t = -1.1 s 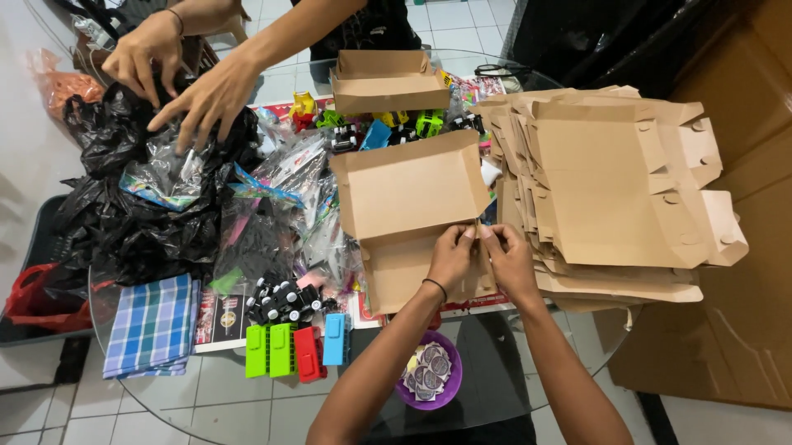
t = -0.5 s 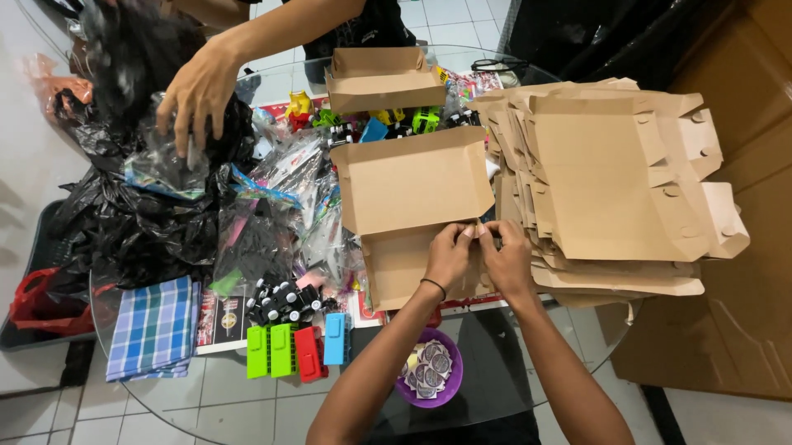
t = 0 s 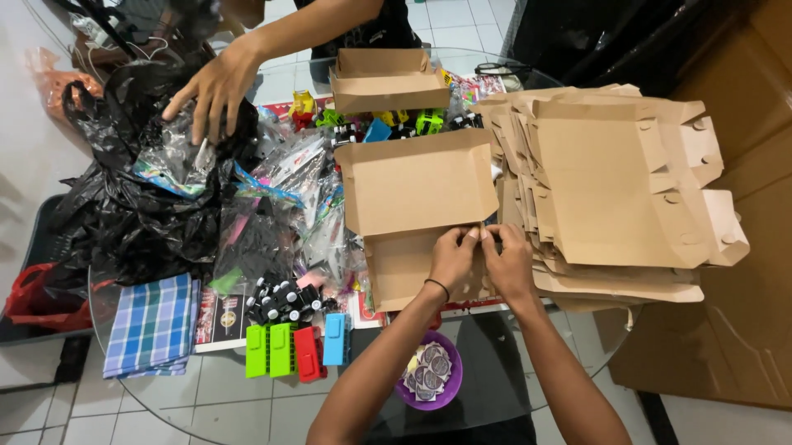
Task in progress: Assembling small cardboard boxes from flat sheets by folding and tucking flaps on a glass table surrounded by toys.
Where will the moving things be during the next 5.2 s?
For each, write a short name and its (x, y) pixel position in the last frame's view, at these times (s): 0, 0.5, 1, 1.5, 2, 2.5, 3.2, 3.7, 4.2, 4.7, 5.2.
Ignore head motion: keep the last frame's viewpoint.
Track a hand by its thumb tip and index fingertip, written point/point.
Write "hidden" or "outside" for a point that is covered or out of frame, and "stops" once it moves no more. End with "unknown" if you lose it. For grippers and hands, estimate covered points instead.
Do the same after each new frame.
left hand: (476, 230)/(478, 234) (482, 235)/(482, 233) (483, 237)/(482, 238) (478, 234)/(480, 229) (454, 249)/(452, 236) (383, 260)/(368, 255) (364, 234)/(368, 224) (360, 239)/(365, 225) (364, 238)/(371, 230) (367, 242)/(374, 235) (374, 236)/(377, 224)
right hand: (484, 230)/(484, 232) (483, 239)/(482, 232) (487, 241)/(486, 232) (486, 232)/(490, 229) (486, 232)/(493, 235) (486, 234)/(490, 235) (491, 224)/(488, 233) (491, 218)/(480, 211) (506, 233)/(498, 220) (504, 237)/(491, 228) (479, 222)/(495, 252)

